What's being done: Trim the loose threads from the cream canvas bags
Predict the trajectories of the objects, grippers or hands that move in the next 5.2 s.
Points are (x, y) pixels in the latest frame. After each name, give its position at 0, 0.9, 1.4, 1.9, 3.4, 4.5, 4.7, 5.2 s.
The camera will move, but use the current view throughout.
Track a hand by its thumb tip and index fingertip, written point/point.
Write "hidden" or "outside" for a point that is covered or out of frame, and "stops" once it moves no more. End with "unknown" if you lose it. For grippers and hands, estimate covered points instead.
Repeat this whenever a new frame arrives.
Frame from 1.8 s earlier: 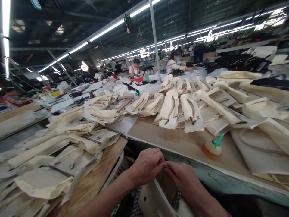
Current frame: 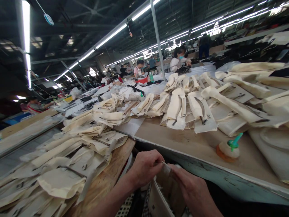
cream canvas bag: (165, 194) (153, 193) (152, 194) (154, 190) (157, 198) (174, 205) (171, 206) (153, 215)
left hand: (160, 165)/(162, 167) (146, 174)/(146, 168) (143, 170)/(145, 174) (146, 167)/(149, 170) (149, 186)/(141, 165) (161, 186)/(162, 180) (158, 186)/(162, 179) (141, 187)/(146, 187)
right hand: (175, 176)/(165, 168) (165, 183)/(159, 182) (167, 181)/(158, 184) (169, 180)/(161, 183) (151, 171)/(152, 178) (174, 174)/(173, 176) (170, 175)/(171, 175) (155, 183)/(158, 182)

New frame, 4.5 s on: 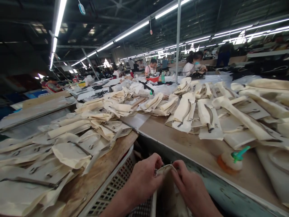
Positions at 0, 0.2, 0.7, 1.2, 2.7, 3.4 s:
cream canvas bag: (169, 194) (166, 194) (149, 196) (143, 193) (151, 190) (146, 187)
left hand: (160, 176)/(162, 170) (157, 175)/(161, 170) (142, 172)/(146, 173) (136, 171)/(140, 175) (143, 170)/(149, 170) (140, 167)/(140, 172)
right hand: (173, 169)/(171, 171) (169, 169)/(169, 169) (155, 171)/(157, 172) (147, 172)/(149, 171) (153, 167)/(150, 168) (151, 163)/(146, 166)

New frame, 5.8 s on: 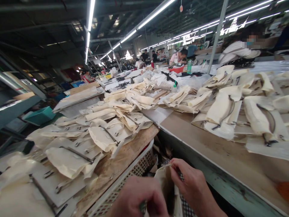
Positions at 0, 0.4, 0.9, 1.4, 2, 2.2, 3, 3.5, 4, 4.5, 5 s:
cream canvas bag: (167, 190) (165, 198) (163, 195) (163, 195) (164, 195) (165, 196) (170, 195) stops
left hand: (165, 199)/(156, 201) (165, 179)/(160, 173) (163, 170)/(159, 177) (164, 168)/(161, 181) (161, 169)/(161, 177) (160, 168)/(161, 175) (170, 170)/(174, 169) (173, 168)/(169, 169) (172, 170)/(174, 172) (174, 169)/(174, 173) (177, 171)/(176, 172)
right hand: (175, 169)/(171, 172) (174, 170)/(171, 172) (173, 169)/(170, 170) (174, 169)/(171, 172) (173, 166)/(169, 169) (173, 166)/(170, 169) (179, 172)/(174, 172) (178, 184)/(178, 170) (181, 184)/(174, 171) (179, 184)/(174, 170) (182, 182)/(176, 167)

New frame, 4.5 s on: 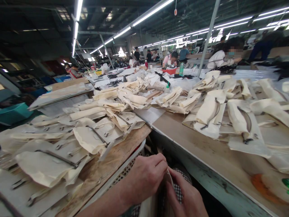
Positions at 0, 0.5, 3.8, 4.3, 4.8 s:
cream canvas bag: (159, 200) (160, 199) hidden hidden (160, 188)
left hand: (165, 170)/(164, 174) (168, 171)/(167, 173) (163, 170)/(157, 169) (163, 170)/(159, 175) (163, 172)/(161, 171)

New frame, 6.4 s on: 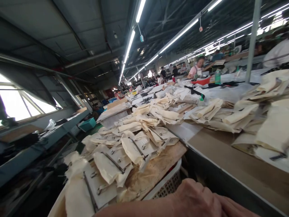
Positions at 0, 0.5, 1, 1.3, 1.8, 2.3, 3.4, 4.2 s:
left hand: (213, 200)/(210, 207) (216, 208)/(209, 202) (213, 205)/(209, 203) (216, 206)/(219, 195) (214, 187)/(220, 194) (217, 186)/(217, 195) (227, 208)/(223, 214) (232, 216)/outside

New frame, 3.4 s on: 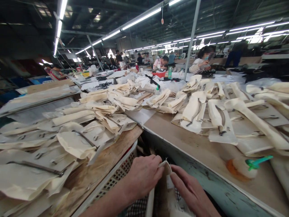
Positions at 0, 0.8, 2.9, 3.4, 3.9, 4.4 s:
cream canvas bag: (164, 196) outside (162, 205) (156, 201) (165, 211) (173, 211)
left hand: (161, 166)/(159, 171) (163, 170)/(162, 172) (148, 199)/(149, 191) (145, 175)/(148, 183) (152, 180)/(155, 180) (158, 184)/(162, 186)
right hand: (170, 175)/(163, 168) (166, 182)/(161, 167) (167, 195)/(166, 171) (164, 196)/(164, 173) (171, 201)/(170, 175) (182, 203)/(175, 180)

